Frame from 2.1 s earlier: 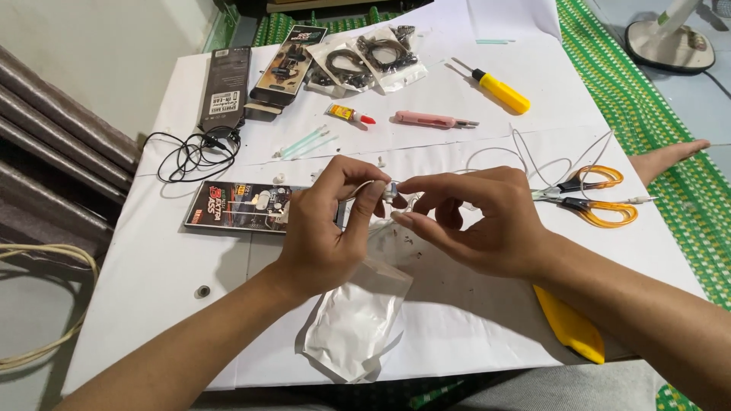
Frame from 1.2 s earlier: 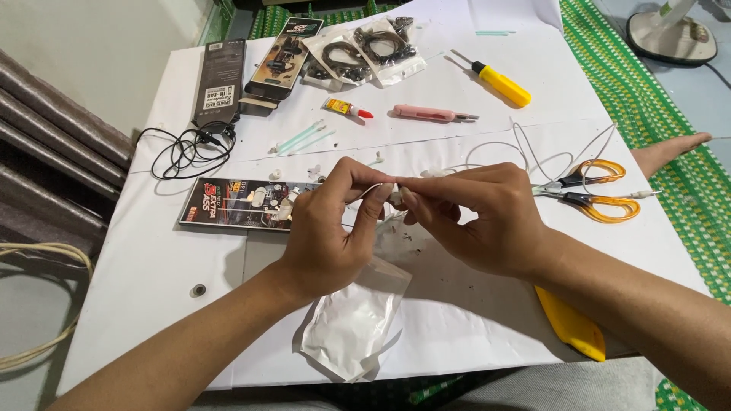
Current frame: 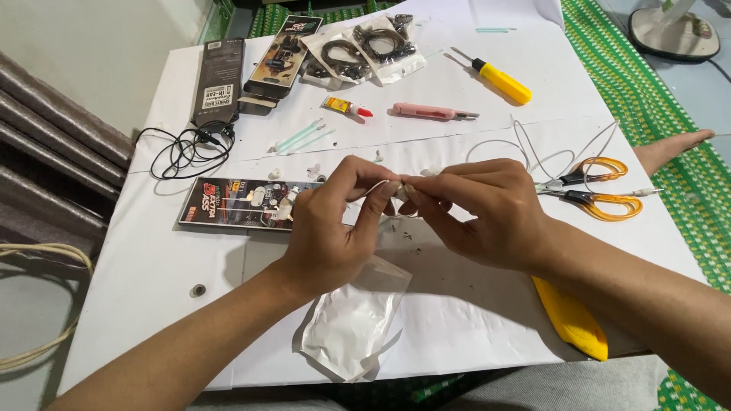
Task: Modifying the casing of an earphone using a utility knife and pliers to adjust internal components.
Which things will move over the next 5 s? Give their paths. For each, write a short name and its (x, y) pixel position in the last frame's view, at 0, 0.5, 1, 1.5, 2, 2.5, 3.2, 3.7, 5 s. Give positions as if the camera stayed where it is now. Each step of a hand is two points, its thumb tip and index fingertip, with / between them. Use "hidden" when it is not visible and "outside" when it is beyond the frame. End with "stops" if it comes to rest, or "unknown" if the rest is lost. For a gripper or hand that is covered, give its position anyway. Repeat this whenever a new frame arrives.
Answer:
white wired earphone with silver earbud: (400, 192) (401, 185) (395, 187) (394, 183) (398, 188) (397, 184) (406, 192) (411, 201) (410, 216)
left hand: (392, 181)/(395, 182) (406, 180)/(401, 179) (388, 172)/(402, 182) (388, 171)/(402, 178) (389, 175)/(403, 180) (388, 183)/(397, 176) (417, 208)/(403, 179) (408, 213)/(405, 202) (404, 220)/(409, 213)
right hand: (417, 185)/(403, 188) (416, 176)/(401, 179) (411, 185)/(398, 182) (404, 186)/(396, 184) (408, 190)/(400, 186) (403, 196)/(402, 173) (410, 205)/(415, 182) (405, 219)/(405, 182) (406, 228)/(415, 217)

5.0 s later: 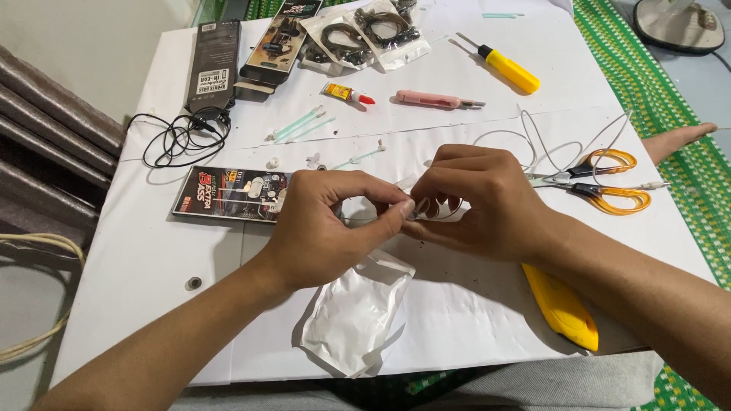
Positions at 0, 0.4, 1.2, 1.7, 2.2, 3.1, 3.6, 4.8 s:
white wired earphone with silver earbud: (411, 210) (414, 198) (410, 204) (406, 201) (407, 191) (402, 195) (412, 180) (405, 198)
left hand: (405, 214)/(410, 207) (406, 214)/(409, 195) (402, 208)/(402, 204) (405, 211)/(398, 207) (403, 198)/(401, 192) (395, 202)/(393, 201) (392, 182)/(391, 170) (396, 208)/(396, 201)
right hand: (407, 222)/(416, 211) (414, 213)/(419, 193) (408, 219)/(423, 211) (412, 214)/(426, 216) (403, 205)/(420, 206) (408, 204)/(423, 214) (415, 201)/(424, 213) (419, 220)/(406, 220)

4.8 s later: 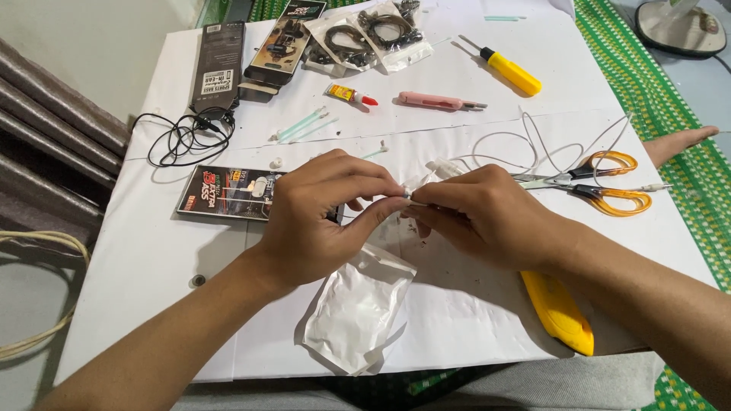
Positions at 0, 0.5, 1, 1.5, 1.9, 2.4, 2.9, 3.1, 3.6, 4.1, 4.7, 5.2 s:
white wired earphone with silver earbud: (408, 198) (408, 195) (409, 187) (407, 189) (402, 194) (405, 189) (393, 191) (391, 196) (367, 172) (348, 159) (373, 191) (376, 192)
yellow and black utility knife: (556, 311) (556, 311) (556, 311) (556, 311) (556, 311) (556, 311) (556, 311) (531, 248) (530, 157) (422, 194) (474, 180) (465, 179)
left hand: (399, 207)/(399, 200) (397, 207)/(401, 195) (396, 199)/(407, 180) (394, 195)/(404, 187) (390, 186)/(395, 188) (393, 203)/(413, 178) (404, 206)/(385, 190) (405, 211)/(385, 194) (382, 189)/(379, 160) (359, 177)/(352, 143) (386, 213)/(379, 183) (379, 210)/(381, 187)
right hand: (422, 219)/(409, 219) (423, 220)/(409, 218) (420, 214)/(419, 215) (418, 210)/(423, 216) (414, 213)/(424, 222) (425, 212)/(420, 213) (495, 281)/(573, 253) (547, 272)/(572, 265) (551, 181)/(539, 199) (443, 200)/(442, 210) (480, 195)/(481, 178) (475, 189)/(480, 178)

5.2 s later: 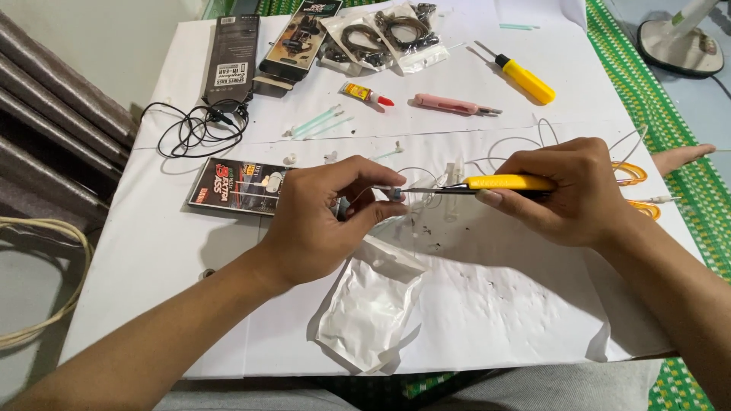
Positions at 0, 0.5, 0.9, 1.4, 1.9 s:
white wired earphone with silver earbud: (394, 194) (394, 192) (395, 201) (401, 214) (405, 215)
yellow and black utility knife: (497, 185) (495, 186) (486, 194) (484, 197) (482, 203)
left hand: (396, 212)/(400, 189) (404, 213)/(410, 183) (395, 215)/(410, 196) (393, 222)/(411, 208) (404, 228)/(414, 212)
right hand: (489, 196)/(494, 185) (484, 197)/(488, 188) (479, 206)/(482, 190) (481, 211)/(486, 197) (475, 215)/(482, 213)

